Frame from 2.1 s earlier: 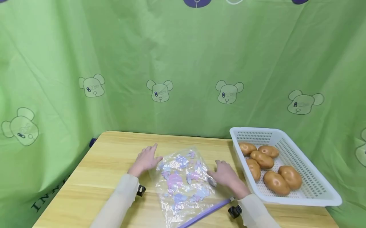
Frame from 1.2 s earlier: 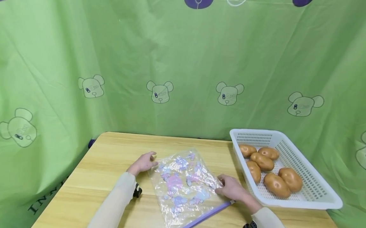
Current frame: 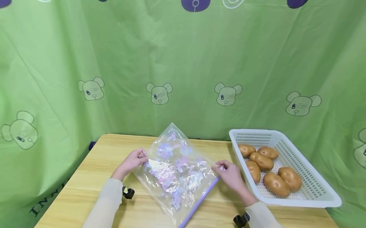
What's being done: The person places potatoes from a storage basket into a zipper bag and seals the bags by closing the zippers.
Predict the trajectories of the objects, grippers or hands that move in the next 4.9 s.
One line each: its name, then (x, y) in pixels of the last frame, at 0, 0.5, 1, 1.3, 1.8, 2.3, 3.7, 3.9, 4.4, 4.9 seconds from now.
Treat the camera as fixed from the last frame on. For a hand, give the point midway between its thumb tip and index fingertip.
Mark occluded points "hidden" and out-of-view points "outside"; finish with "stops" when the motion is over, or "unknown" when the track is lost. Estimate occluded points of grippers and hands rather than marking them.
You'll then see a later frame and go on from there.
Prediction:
clear patterned zipper bag with purple zipper: (175, 174) (173, 160) (170, 153) (170, 155) (172, 166) (167, 170) (164, 169) (165, 169) (167, 169) (171, 170)
left hand: (157, 158) (150, 152) (149, 151) (148, 154) (175, 151) (191, 146) (188, 142) (187, 141) (189, 143) (190, 148)
right hand: (222, 164) (214, 160) (205, 163) (207, 157) (199, 159) (192, 160) (194, 164) (195, 163) (196, 163) (200, 164)

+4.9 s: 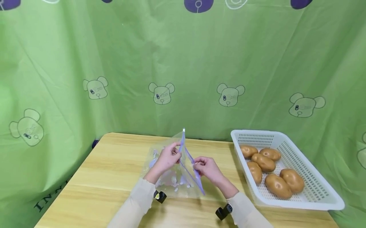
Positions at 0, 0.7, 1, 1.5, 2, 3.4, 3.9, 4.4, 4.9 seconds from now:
clear patterned zipper bag with purple zipper: (173, 169) (176, 166) (176, 165) (174, 159) (175, 158) (174, 166) (173, 166) stops
left hand: (191, 148) (182, 153) (183, 156) (177, 151) (173, 146) (181, 149) stops
right hand: (201, 164) (209, 159) (211, 157) (213, 154) (214, 153) (218, 160) (254, 164) (276, 172) (279, 177)

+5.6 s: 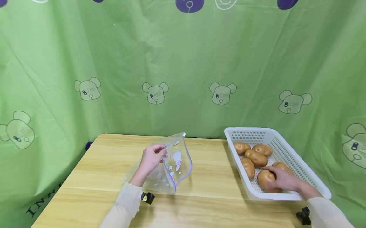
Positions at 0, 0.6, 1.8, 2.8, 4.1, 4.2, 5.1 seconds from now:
clear patterned zipper bag with purple zipper: (167, 166) (167, 166) (168, 165) (169, 165) (168, 160) stops
brown potato: (268, 181) (266, 168) (211, 156) (185, 163) (182, 165) (181, 165) (176, 164)
left hand: (176, 148) (176, 147) (179, 147) (183, 146) (180, 142) (180, 141) (176, 140)
right hand: (271, 175) (269, 162) (215, 152) (192, 160) (191, 159) (190, 160) (230, 154)

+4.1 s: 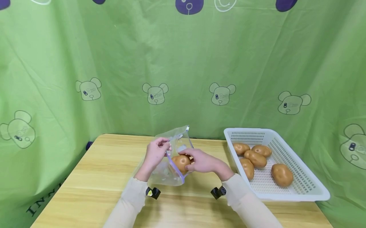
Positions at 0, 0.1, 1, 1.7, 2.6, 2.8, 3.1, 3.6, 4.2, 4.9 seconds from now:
brown potato: (246, 168) (246, 168) (246, 168) (246, 168) (246, 168) (249, 170) (249, 171) (252, 175) (253, 174) (259, 163)
right hand: (190, 159) (190, 160) (229, 154) (254, 162) (255, 165) (255, 166) (254, 168) (255, 168) (258, 169) (264, 158)

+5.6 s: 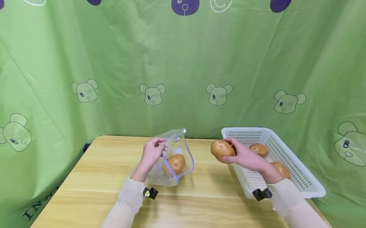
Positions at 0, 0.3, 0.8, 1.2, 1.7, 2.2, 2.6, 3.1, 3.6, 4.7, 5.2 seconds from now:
brown potato: (224, 151) (209, 151) (192, 155) (185, 159) (182, 160) (179, 162) (178, 162) hidden hidden hidden hidden
left hand: (175, 142) (175, 142) (176, 141) (176, 141) (179, 140) (178, 138) (181, 137) (180, 137) (178, 137) (176, 141) (177, 141)
right hand: (230, 148) (216, 148) (200, 153) (193, 157) (188, 159) (188, 160) (188, 160) (192, 156) (221, 140) (253, 150) (255, 154)

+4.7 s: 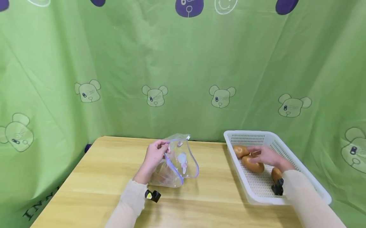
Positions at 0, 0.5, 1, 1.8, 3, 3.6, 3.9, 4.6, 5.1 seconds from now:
brown potato: (253, 164) (253, 163) (250, 164) (251, 157) (222, 154) (202, 156) (193, 159) (186, 159) (183, 161)
right hand: (256, 154) (258, 158) (257, 161) (257, 155) (230, 152) (210, 154) (201, 156) (194, 157) (191, 158)

